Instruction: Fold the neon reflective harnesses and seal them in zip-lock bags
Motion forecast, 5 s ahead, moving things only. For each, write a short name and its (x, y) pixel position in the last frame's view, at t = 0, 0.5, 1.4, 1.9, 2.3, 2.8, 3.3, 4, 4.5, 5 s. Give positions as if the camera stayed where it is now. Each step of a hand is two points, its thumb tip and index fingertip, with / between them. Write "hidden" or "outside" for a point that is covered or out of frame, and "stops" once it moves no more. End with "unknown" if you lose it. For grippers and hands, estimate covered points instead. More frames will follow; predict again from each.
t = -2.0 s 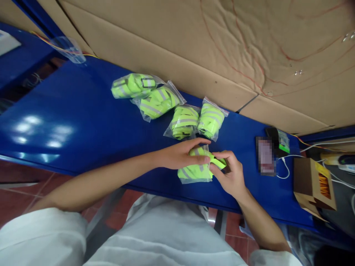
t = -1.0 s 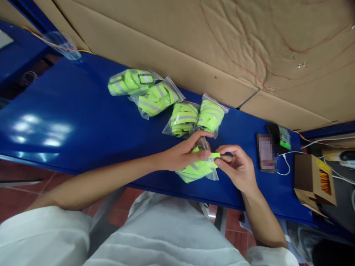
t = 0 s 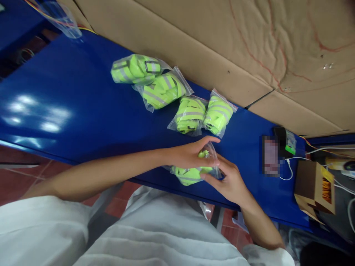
neon reflective harness: (192, 170) (196, 167) (197, 165) (197, 163) (193, 175) (203, 158) (201, 158) (199, 166) (201, 172) (199, 166)
clear zip-lock bag: (194, 168) (197, 165) (197, 164) (198, 161) (193, 173) (203, 155) (202, 156) (201, 164) (202, 169) (200, 164)
left hand: (221, 164)/(221, 143) (221, 159)/(222, 138) (219, 153)/(218, 140) (221, 145)/(218, 141) (223, 163)/(219, 159) (218, 139)/(217, 134) (217, 140)/(211, 139) (217, 147)/(207, 137) (217, 154)/(212, 152) (213, 149)/(210, 146)
right hand: (201, 176)/(201, 155) (215, 169)/(214, 154) (209, 166)/(213, 145) (219, 164)/(221, 150) (207, 170)/(206, 149) (222, 157)/(225, 146) (230, 151)/(227, 156) (216, 153)/(215, 152) (214, 153)/(214, 155) (224, 153)/(223, 153)

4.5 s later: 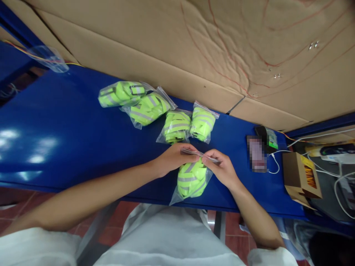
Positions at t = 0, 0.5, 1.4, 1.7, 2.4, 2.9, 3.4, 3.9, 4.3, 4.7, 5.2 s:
left hand: (203, 159)/(200, 158) (199, 155)/(197, 153) (200, 154)/(198, 151) (201, 156)/(197, 152) (201, 158)/(198, 156) stops
right hand: (202, 159)/(203, 161) (211, 157)/(211, 157) (212, 156)/(212, 156) (213, 156)/(216, 160) (208, 158)/(210, 160) (205, 160)/(207, 162) (204, 161)/(205, 162) (205, 161)/(207, 164) (203, 161)/(206, 164) (202, 162)/(204, 163) (205, 161)/(206, 162)

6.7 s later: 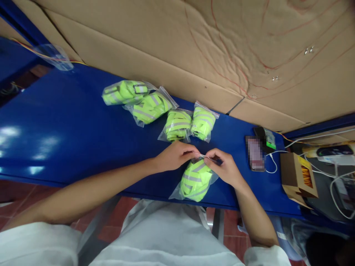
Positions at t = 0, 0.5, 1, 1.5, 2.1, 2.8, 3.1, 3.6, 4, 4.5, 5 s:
neon reflective harness: (196, 181) (197, 181) (197, 181) (197, 180) (195, 185) (194, 185) (195, 184) (194, 184) (194, 184) (190, 180) (197, 170)
clear zip-lock bag: (196, 179) (197, 178) (197, 179) (197, 178) (195, 183) (194, 183) (195, 182) (194, 182) (194, 182) (191, 178) (198, 168)
left hand: (200, 155)/(201, 159) (199, 151)/(197, 151) (199, 151)/(197, 154) (197, 150)/(197, 151) (199, 157)/(198, 157) (200, 158)/(199, 160) (198, 158)/(199, 158) (199, 158)/(199, 159) (198, 158)/(198, 160) (200, 158)/(197, 160) (201, 152)/(200, 152)
right hand: (205, 160)/(206, 160) (206, 158)/(206, 160) (205, 159)/(207, 160) (204, 160)/(202, 155) (204, 161)/(203, 163) (202, 163)/(201, 162) (204, 162)/(203, 161) (203, 161)/(202, 159) (204, 163)/(204, 162) (206, 163)/(204, 162) (213, 157)/(213, 160)

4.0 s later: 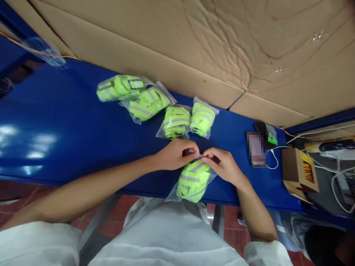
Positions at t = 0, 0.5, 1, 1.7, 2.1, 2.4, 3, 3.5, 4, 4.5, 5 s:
neon reflective harness: (194, 181) (190, 177) (197, 167) (199, 159) (207, 160) (206, 141) (184, 114) (188, 108) stops
clear zip-lock bag: (194, 179) (190, 175) (197, 165) (201, 156) (208, 157) (208, 138) (185, 111) (189, 106) stops
left hand: (198, 155)/(197, 157) (200, 155)/(197, 157) (200, 149)/(200, 149) (197, 133)/(199, 140) (200, 172)/(205, 132) (202, 151)/(197, 125) (178, 103)/(174, 90) (181, 127)/(181, 107) (179, 128)/(177, 108) (178, 128)/(183, 113) (178, 128)/(183, 113)
right hand: (203, 160)/(203, 159) (205, 160)/(203, 159) (213, 154)/(213, 156) (225, 140)/(226, 151) (233, 138)/(231, 153) (249, 133)/(237, 145) (211, 146)/(208, 150) (192, 161)/(189, 155) (192, 164)/(189, 155) stops

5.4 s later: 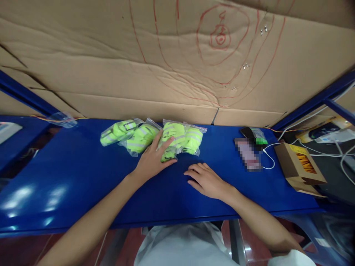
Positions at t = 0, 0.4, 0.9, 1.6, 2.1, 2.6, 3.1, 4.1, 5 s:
neon reflective harness: (174, 135) (174, 136) (173, 146) (179, 169) (178, 165) (178, 175) (176, 176) (174, 176) (185, 176)
clear zip-lock bag: (174, 134) (173, 135) (173, 145) (179, 167) (179, 165) (180, 175) (178, 177) (178, 175) (186, 176)
left hand: (176, 159)/(173, 138) (173, 156)/(171, 137) (158, 145)/(152, 141) (172, 167)/(180, 155) (192, 175)/(195, 175) (193, 172)/(185, 178) (189, 172)/(187, 177) (186, 167)/(182, 173) (196, 189)/(203, 171)
right hand: (189, 182)/(185, 175) (188, 182)/(185, 175) (198, 162)/(191, 163) (203, 158)/(199, 155) (196, 162)/(194, 160) (188, 181)/(195, 180) (189, 173)/(193, 178) (197, 170)/(202, 174) (187, 181)/(187, 181)

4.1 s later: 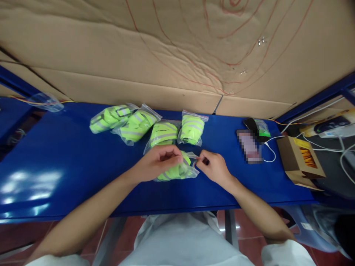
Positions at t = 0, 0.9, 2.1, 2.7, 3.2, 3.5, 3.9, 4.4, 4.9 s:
neon reflective harness: (172, 167) (184, 168) (220, 129) (223, 127) stops
clear zip-lock bag: (176, 167) (185, 168) (96, 150) (91, 171) stops
zip-lock bag with rolled neon harness: (163, 134) (163, 134) (163, 134) (162, 142) (176, 152) (175, 153) (173, 156) (173, 155) (174, 151)
left hand: (185, 159)/(181, 165) (194, 181)/(203, 163) (117, 154)/(92, 133) (159, 155)/(166, 146) (158, 162)/(177, 163) (193, 164)/(189, 158) (197, 168)/(187, 162) (188, 163)/(187, 164) (178, 151)/(179, 154)
right hand: (197, 162)/(202, 166) (186, 174)/(186, 172) (230, 129)/(236, 124) (199, 153)/(193, 152) (198, 150)/(194, 147) (195, 153)/(196, 156) (193, 158)/(193, 160) (191, 161)/(197, 163) (196, 156)/(199, 159)

